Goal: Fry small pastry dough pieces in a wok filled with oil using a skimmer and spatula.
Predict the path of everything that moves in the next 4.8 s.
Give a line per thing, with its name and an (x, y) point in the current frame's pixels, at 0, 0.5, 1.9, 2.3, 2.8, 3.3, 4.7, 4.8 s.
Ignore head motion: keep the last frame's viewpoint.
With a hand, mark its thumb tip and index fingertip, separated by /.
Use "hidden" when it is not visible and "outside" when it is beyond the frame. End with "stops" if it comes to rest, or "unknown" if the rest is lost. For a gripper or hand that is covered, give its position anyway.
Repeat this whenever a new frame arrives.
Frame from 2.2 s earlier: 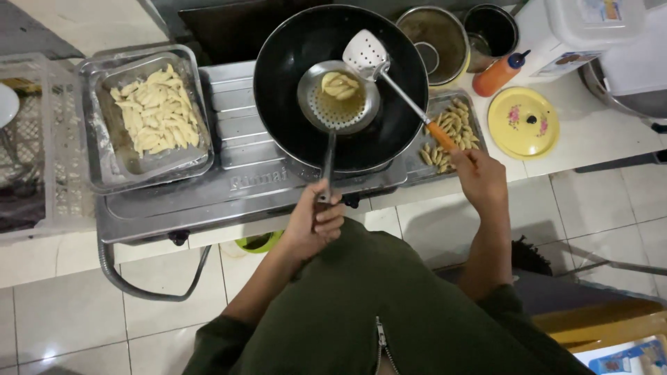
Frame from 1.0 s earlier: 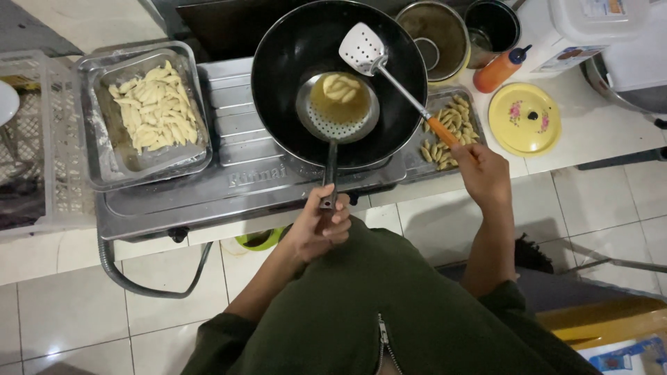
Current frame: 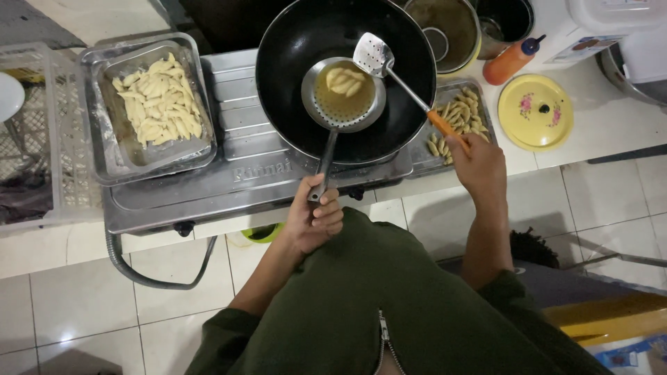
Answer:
slotted spatula with orange handle: (412, 95) (399, 96) (391, 119) (401, 111) (397, 112) (399, 114) (415, 100) (415, 100)
small batch of pastry dough pieces: (345, 81) (327, 97) (329, 93) (330, 93) (330, 90) (330, 93) (340, 85) (340, 85)
right hand: (447, 136)/(456, 142) (444, 143)/(449, 153) (436, 152)/(443, 164) (441, 149)/(446, 157) (439, 152)/(442, 164) (438, 153)/(444, 167) (454, 147)/(465, 146) (454, 148)/(465, 147)

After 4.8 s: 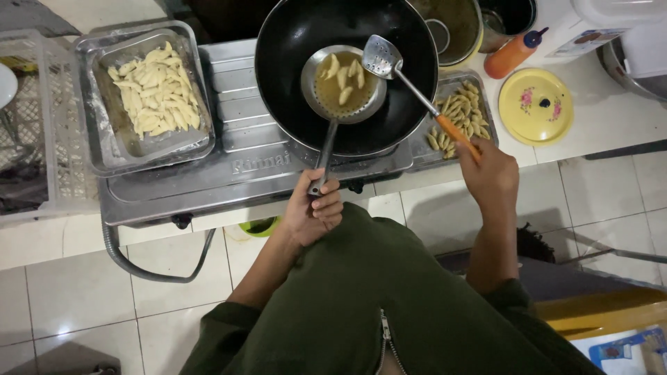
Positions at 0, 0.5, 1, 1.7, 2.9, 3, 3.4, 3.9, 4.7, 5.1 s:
slotted spatula with orange handle: (419, 94) (411, 94) (424, 77) (416, 78) (417, 77) (417, 76) (414, 76) stops
small batch of pastry dough pieces: (344, 76) (343, 76) (343, 77) (341, 76) (340, 78) (342, 78) (342, 73) (340, 76) (336, 77) (330, 76)
left hand: (318, 170)/(318, 193) (319, 169)/(318, 193) (318, 170)/(318, 193) (325, 175)/(328, 199) (302, 182)/(303, 209) (303, 179)/(303, 203) (315, 180)/(315, 208) (313, 178)/(311, 202) (320, 174)/(321, 202) (313, 178)/(314, 210)
right hand: (458, 144)/(469, 143) (452, 143)/(461, 149) (464, 135)/(473, 139) (461, 134)/(469, 139) stops

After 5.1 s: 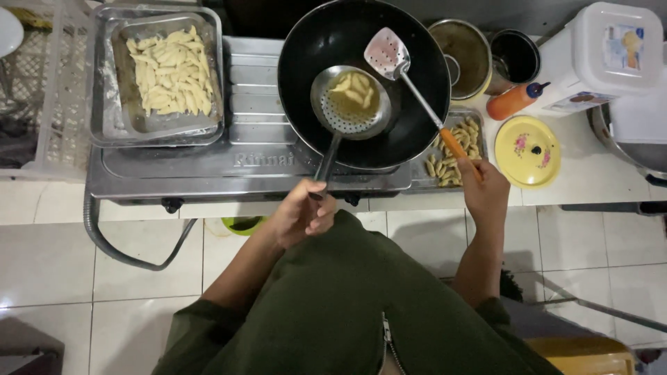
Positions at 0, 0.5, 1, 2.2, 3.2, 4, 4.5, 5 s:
round metal skimmer with dark handle: (344, 121) (346, 120) (342, 111) (345, 113) (351, 101) (355, 108) (353, 115) (347, 112)
small batch of pastry dough pieces: (353, 89) (360, 93) (357, 90) (354, 90) (365, 80) (364, 82) (361, 88) (355, 85)
left hand: (320, 182)/(315, 213) (312, 180)/(314, 209) (301, 176)/(301, 156) (321, 166)/(316, 160) (313, 146)/(300, 133) (339, 171)/(331, 154) (361, 178)/(348, 183) (346, 176)/(325, 184)

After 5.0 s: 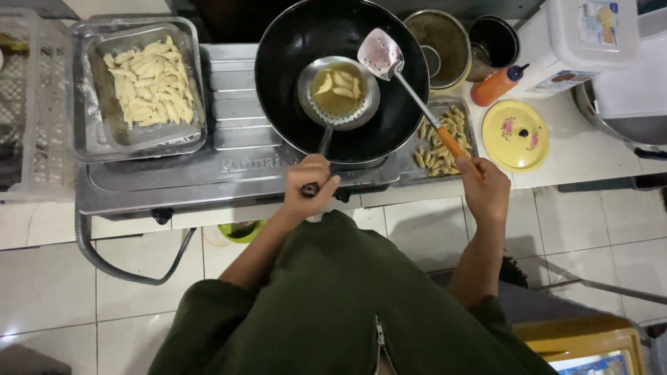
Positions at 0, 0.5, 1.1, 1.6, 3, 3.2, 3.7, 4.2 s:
slotted spatula with orange handle: (418, 101) (414, 103) (413, 106) (386, 123) (386, 127) (397, 114) (399, 113) (401, 119)
small batch of pastry dough pieces: (340, 85) (339, 93) (339, 88) (327, 96) (325, 105) stops
left hand: (337, 178)/(317, 188) (321, 184)/(300, 192) (320, 182)/(300, 195) (317, 183)/(298, 193) (319, 185)/(300, 195) (319, 185)/(299, 196) (318, 186)/(299, 197) (320, 187)/(304, 199)
right hand: (460, 159)/(465, 166) (456, 159)/(461, 164) (448, 157)/(456, 162) (429, 160)/(433, 173) (430, 164)/(433, 167) (432, 159)/(436, 166) (435, 157)/(438, 163) (436, 160)/(438, 170)

